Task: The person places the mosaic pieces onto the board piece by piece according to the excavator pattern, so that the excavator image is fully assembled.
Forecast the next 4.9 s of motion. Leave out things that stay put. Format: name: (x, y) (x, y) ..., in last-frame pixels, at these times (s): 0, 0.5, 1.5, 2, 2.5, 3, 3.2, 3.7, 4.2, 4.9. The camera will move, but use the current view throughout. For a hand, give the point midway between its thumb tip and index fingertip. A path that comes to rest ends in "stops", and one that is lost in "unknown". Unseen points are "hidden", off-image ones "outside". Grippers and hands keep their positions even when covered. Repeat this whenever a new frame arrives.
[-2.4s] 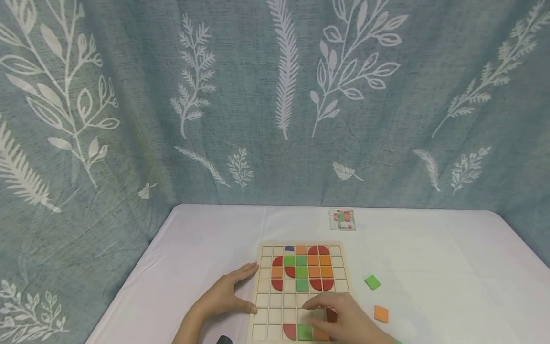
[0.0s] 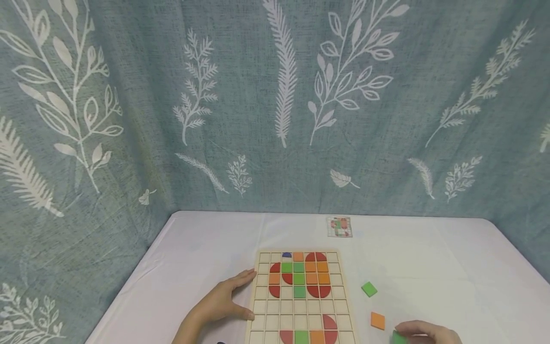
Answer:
mint green square tile: (400, 338) (403, 306) (306, 300) (288, 295) stops
right hand: (381, 337) (383, 302) (292, 296) (272, 292) (270, 290) (281, 285) (306, 279) (348, 295) (361, 317) (361, 319)

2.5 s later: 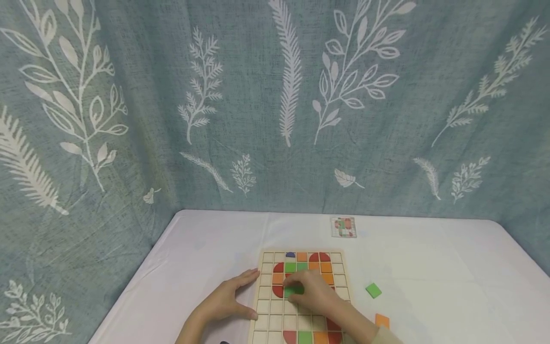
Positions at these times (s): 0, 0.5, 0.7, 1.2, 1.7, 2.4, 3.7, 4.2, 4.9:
orange square tile: (382, 321) (382, 321) (382, 321) (382, 321) (382, 321) (383, 324) (301, 306) (292, 308) (290, 305)
right hand: (273, 289) (284, 284) (309, 278) (352, 295) (364, 318) (364, 320) (286, 301) (277, 304) (280, 301)

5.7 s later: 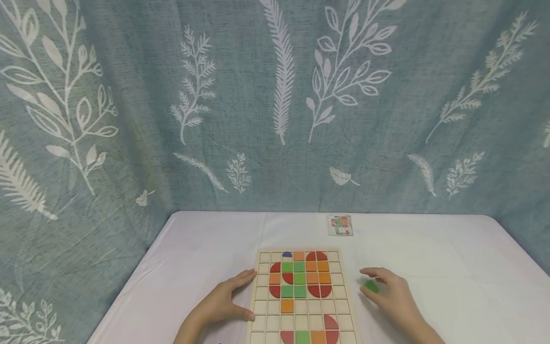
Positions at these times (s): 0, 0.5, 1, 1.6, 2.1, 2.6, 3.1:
bright green square tile: (371, 287) (371, 288) (371, 288) (370, 284) (330, 296) (287, 316) hidden
right hand: (346, 276) (353, 280) (353, 282) (352, 281) (313, 291) (270, 314) unknown

